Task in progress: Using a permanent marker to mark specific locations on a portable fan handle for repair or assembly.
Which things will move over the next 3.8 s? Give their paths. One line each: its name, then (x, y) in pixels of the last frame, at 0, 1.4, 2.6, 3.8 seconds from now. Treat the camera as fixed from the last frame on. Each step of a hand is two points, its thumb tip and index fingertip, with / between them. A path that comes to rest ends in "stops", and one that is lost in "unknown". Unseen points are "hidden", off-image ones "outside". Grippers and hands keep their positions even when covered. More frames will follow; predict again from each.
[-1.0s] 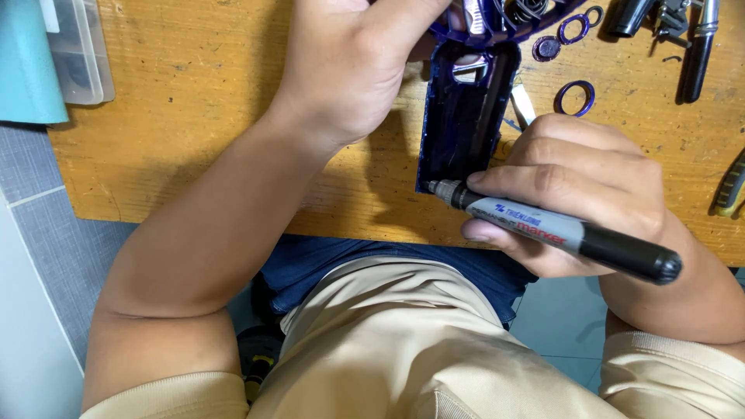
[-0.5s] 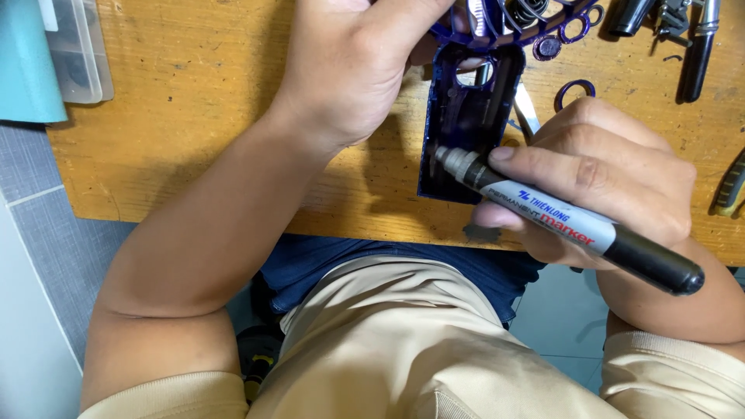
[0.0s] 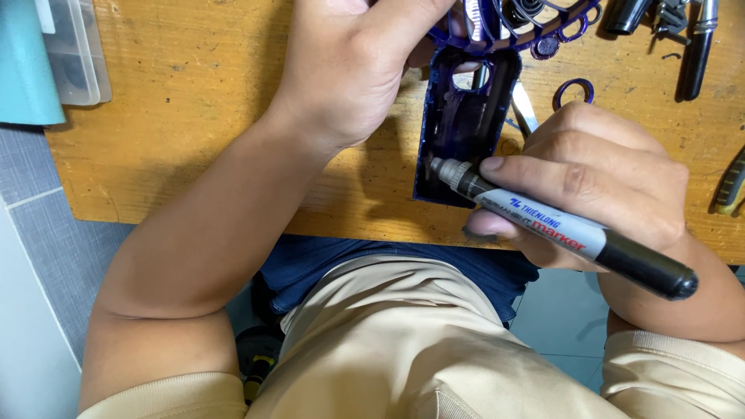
black and grey permanent marker: (559, 227) (578, 213) (584, 204) (579, 220)
purple portable fan housing with handle: (480, 58) (492, 67) (501, 76) (500, 70)
left hand: outside/(445, 17) outside/(465, 15) outside outside
right hand: (469, 222)/(485, 165) (487, 202)/(514, 143) (490, 178)/(527, 130) (498, 205)/(520, 145)

